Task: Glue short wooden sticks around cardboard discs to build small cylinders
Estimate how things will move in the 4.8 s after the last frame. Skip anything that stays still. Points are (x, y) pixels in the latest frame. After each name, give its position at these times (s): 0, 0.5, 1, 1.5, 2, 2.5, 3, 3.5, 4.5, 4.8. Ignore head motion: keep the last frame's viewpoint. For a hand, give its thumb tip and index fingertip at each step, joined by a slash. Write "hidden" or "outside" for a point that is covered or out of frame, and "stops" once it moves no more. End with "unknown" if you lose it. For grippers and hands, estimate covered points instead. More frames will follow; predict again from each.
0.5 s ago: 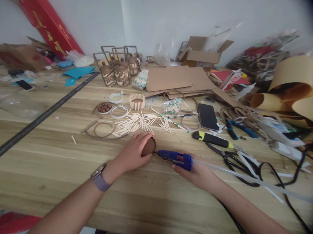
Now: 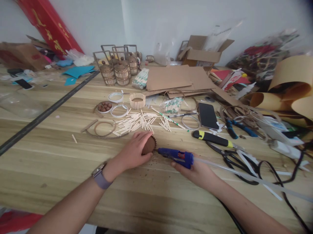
blue hot glue gun: (180, 157) (190, 144) stops
short wooden stick: hidden hidden hidden hidden hidden (157, 154) (155, 154) (154, 152) stops
left hand: (150, 153)/(154, 134) (149, 154)/(154, 133) (145, 156)/(151, 126) (145, 156)/(150, 125) (149, 159)/(151, 127) (148, 157)/(151, 127) (148, 158)/(152, 128) (148, 158)/(153, 128) (150, 155)/(155, 132) (149, 153)/(154, 132)
right hand: (172, 161)/(170, 158) (188, 148)/(190, 154) (155, 126)/(156, 128) (151, 130)/(150, 129) (150, 128)/(151, 130) (156, 156)/(156, 157) (155, 155)/(154, 156) (155, 153)/(153, 157) (169, 147)/(172, 150) (191, 156)/(194, 155)

